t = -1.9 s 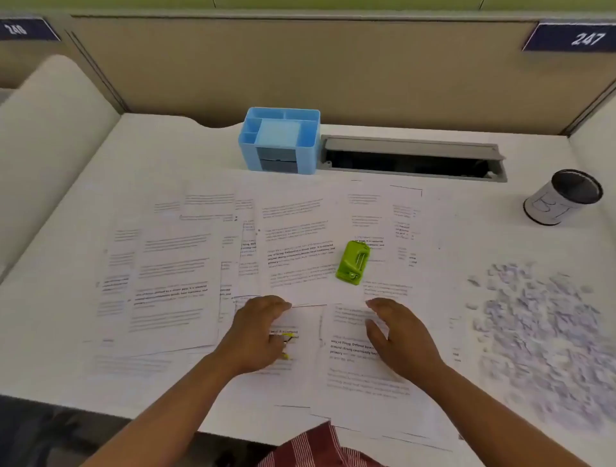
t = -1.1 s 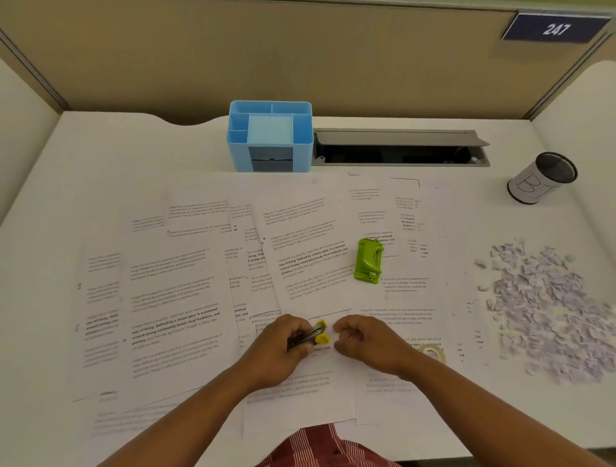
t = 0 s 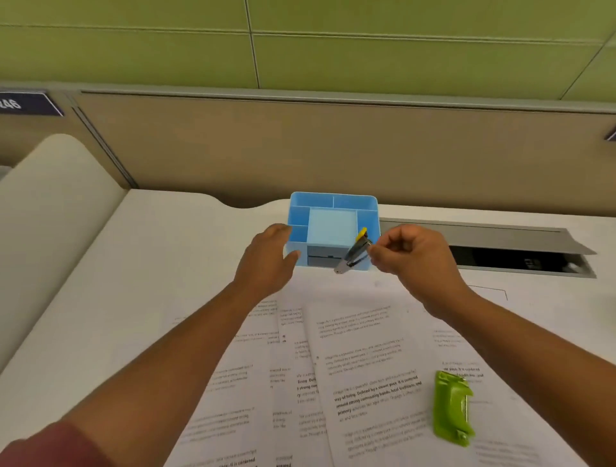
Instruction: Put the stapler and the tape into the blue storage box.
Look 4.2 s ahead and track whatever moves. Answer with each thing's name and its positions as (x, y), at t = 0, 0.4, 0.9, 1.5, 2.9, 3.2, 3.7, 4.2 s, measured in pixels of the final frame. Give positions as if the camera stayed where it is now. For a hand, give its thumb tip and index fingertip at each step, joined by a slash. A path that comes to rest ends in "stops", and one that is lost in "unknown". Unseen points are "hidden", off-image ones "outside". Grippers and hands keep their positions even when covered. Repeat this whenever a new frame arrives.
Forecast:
small yellow and metal stapler: (354, 251) (307, 213) (293, 226) (292, 232) (297, 234) stops
green hole punch: (453, 408) (453, 408) (453, 408) (453, 408) (447, 405) (441, 399) (383, 301) (368, 260)
left hand: (299, 249)/(289, 229) (290, 246)/(286, 234) (289, 244)/(286, 228) (291, 247)/(287, 228) (382, 458)/(382, 392) (417, 429)/(391, 376) (402, 305)/(399, 280) (377, 249)/(382, 237)
right hand: (367, 248)/(373, 249) (313, 209)/(320, 216) (293, 232)/(302, 234) (305, 244)/(296, 233) (444, 433)/(448, 366) (431, 430)/(434, 367) (387, 324)/(386, 270) (392, 260)/(386, 246)

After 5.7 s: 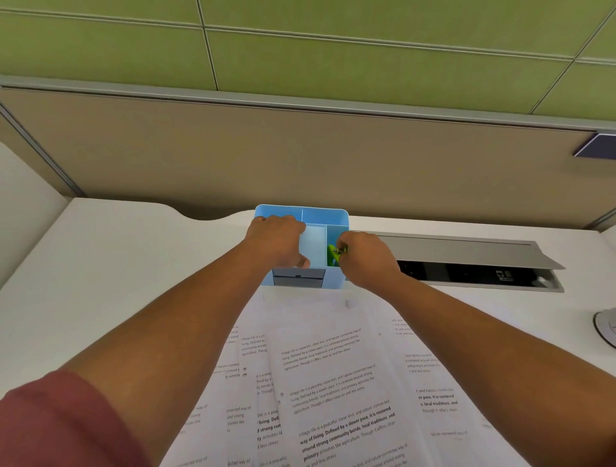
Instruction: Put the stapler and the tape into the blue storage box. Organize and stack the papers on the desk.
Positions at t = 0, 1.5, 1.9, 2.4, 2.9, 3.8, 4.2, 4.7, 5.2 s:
roll of clear tape: hidden outside outside (381, 339) (311, 246) (302, 244) stops
left hand: (309, 261)/(302, 226) outside/(409, 437) outside/(412, 439) (321, 319)/(312, 272) (280, 290)/(282, 255) (320, 414)/(308, 351) outside outside outside
right hand: (347, 253)/(341, 250) outside outside (374, 365)/(366, 320) (305, 257)/(305, 229) (412, 448)/(403, 392) outside outside outside

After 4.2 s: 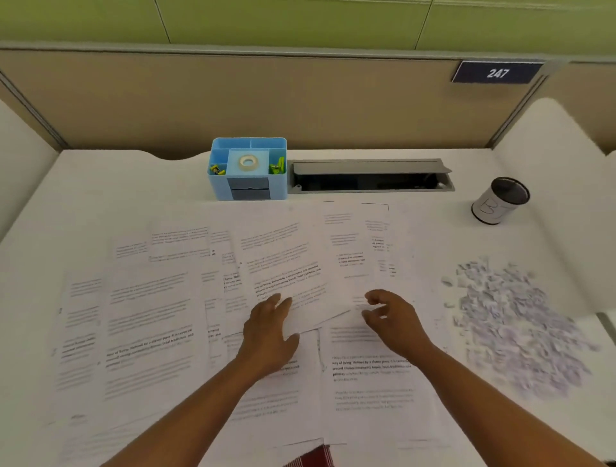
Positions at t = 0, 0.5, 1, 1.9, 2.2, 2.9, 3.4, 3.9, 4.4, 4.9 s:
printed paper sheet: (371, 380) (371, 380) (370, 365) (408, 319) (376, 313) (318, 282) (320, 274) (333, 261) (338, 249) (337, 259)
printed paper sheet: (284, 274) (284, 274) (284, 274) (284, 274) (284, 274) (284, 274) (260, 278) (273, 276) (269, 272) (260, 239)
left hand: (300, 329)/(287, 292) (338, 372)/(333, 325) (342, 375)/(335, 326) (382, 332)/(379, 326) (350, 325)/(348, 319) (249, 300)/(231, 288) (256, 283)/(241, 284) (253, 287)/(255, 292) (235, 286)/(240, 280) (212, 246)/(220, 242)
right hand: (365, 312)/(368, 297) (409, 338)/(416, 310) (407, 338)/(403, 335) (454, 298)/(444, 295) (420, 316)/(411, 310) (347, 280)/(343, 280) (345, 268)/(341, 266) (362, 265)/(357, 261) (364, 264)/(359, 260) (357, 267)/(351, 262)

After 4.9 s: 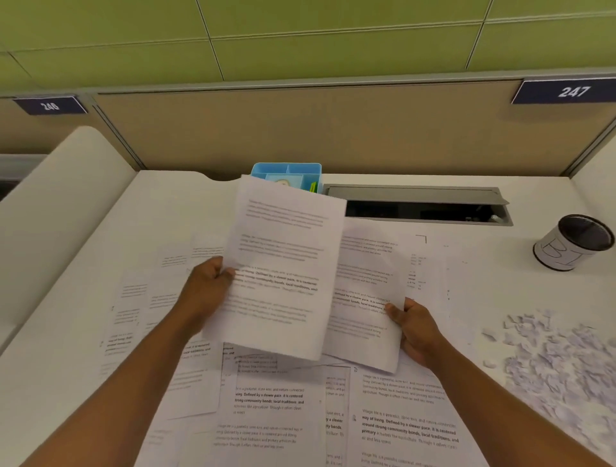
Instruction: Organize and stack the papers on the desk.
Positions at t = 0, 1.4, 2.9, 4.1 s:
printed paper sheet: (282, 268) (366, 292) (381, 297) hidden
printed paper sheet: hidden (299, 306) (303, 287) (311, 335)
left hand: (235, 271)/(244, 267) (298, 303)/(287, 299) (263, 272)/(269, 265) (267, 319)/(271, 317)
right hand: (384, 308)/(378, 300) (398, 306)/(397, 298) (375, 308)/(369, 298) (346, 354)/(338, 336)

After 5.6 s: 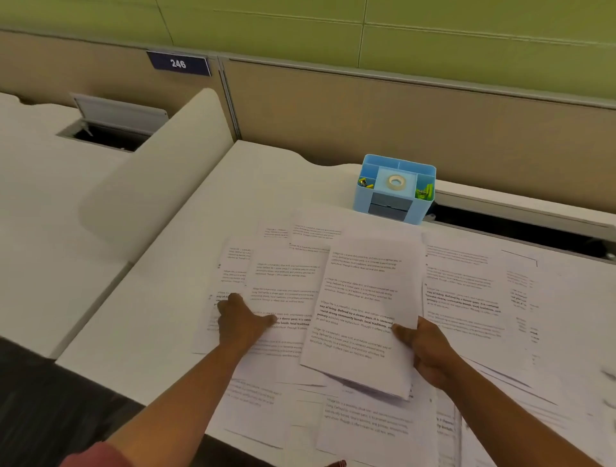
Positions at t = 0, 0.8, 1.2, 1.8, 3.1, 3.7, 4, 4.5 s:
printed paper sheet: (364, 313) (353, 307) (355, 305) (357, 305) (382, 320) hidden hidden hidden
printed paper sheet: (281, 316) (281, 316) (275, 314) (262, 303) (303, 264) (338, 299) (340, 309) (352, 323)
printed paper sheet: hidden hidden hidden hidden hidden (265, 263) (265, 263) (282, 303)
left hand: (278, 319)/(242, 303) (277, 319)/(241, 292) (269, 313)/(245, 286) (238, 293)/(226, 291) (266, 243)/(270, 232) (306, 283)/(303, 273) (306, 292)/(306, 280) (279, 304)/(259, 286)
right hand: (391, 329)/(390, 317) (377, 324)/(374, 315) (379, 324)/(374, 314) (379, 324)/(375, 314) (375, 323)/(371, 313) (368, 318)/(359, 299) (373, 310)/(361, 304) (375, 337)/(373, 322)

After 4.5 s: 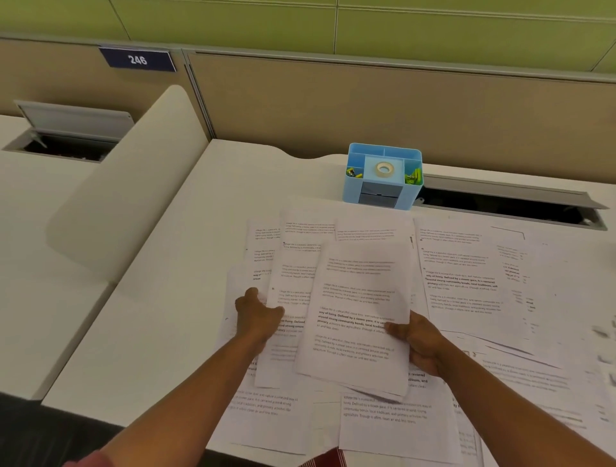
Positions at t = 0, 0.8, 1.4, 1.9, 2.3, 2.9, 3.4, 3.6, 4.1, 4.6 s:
printed paper sheet: (358, 316) (360, 316) (360, 318) (362, 317) (372, 311) (430, 328) hidden hidden hidden hidden
printed paper sheet: (287, 306) (280, 315) (277, 337) (282, 338) (274, 312) (402, 256) (414, 318) (429, 324) (461, 320) (436, 280)
left hand: (283, 308)/(259, 291) (253, 316)/(246, 319) (258, 338)/(239, 336) (242, 342)/(241, 344) (248, 294)/(239, 270) (348, 276)/(341, 236) (358, 317)/(355, 293) (374, 320)/(370, 300) (385, 309)/(374, 283) (382, 297)/(359, 268)
right hand: (384, 328)/(379, 313) (386, 330)/(381, 315) (388, 332)/(381, 315) (390, 333)/(383, 318) (400, 324)/(396, 305) (435, 326)/(426, 304) (475, 325)/(455, 297) (487, 309)/(456, 301) (579, 316)/(489, 298) (477, 330)/(476, 306)

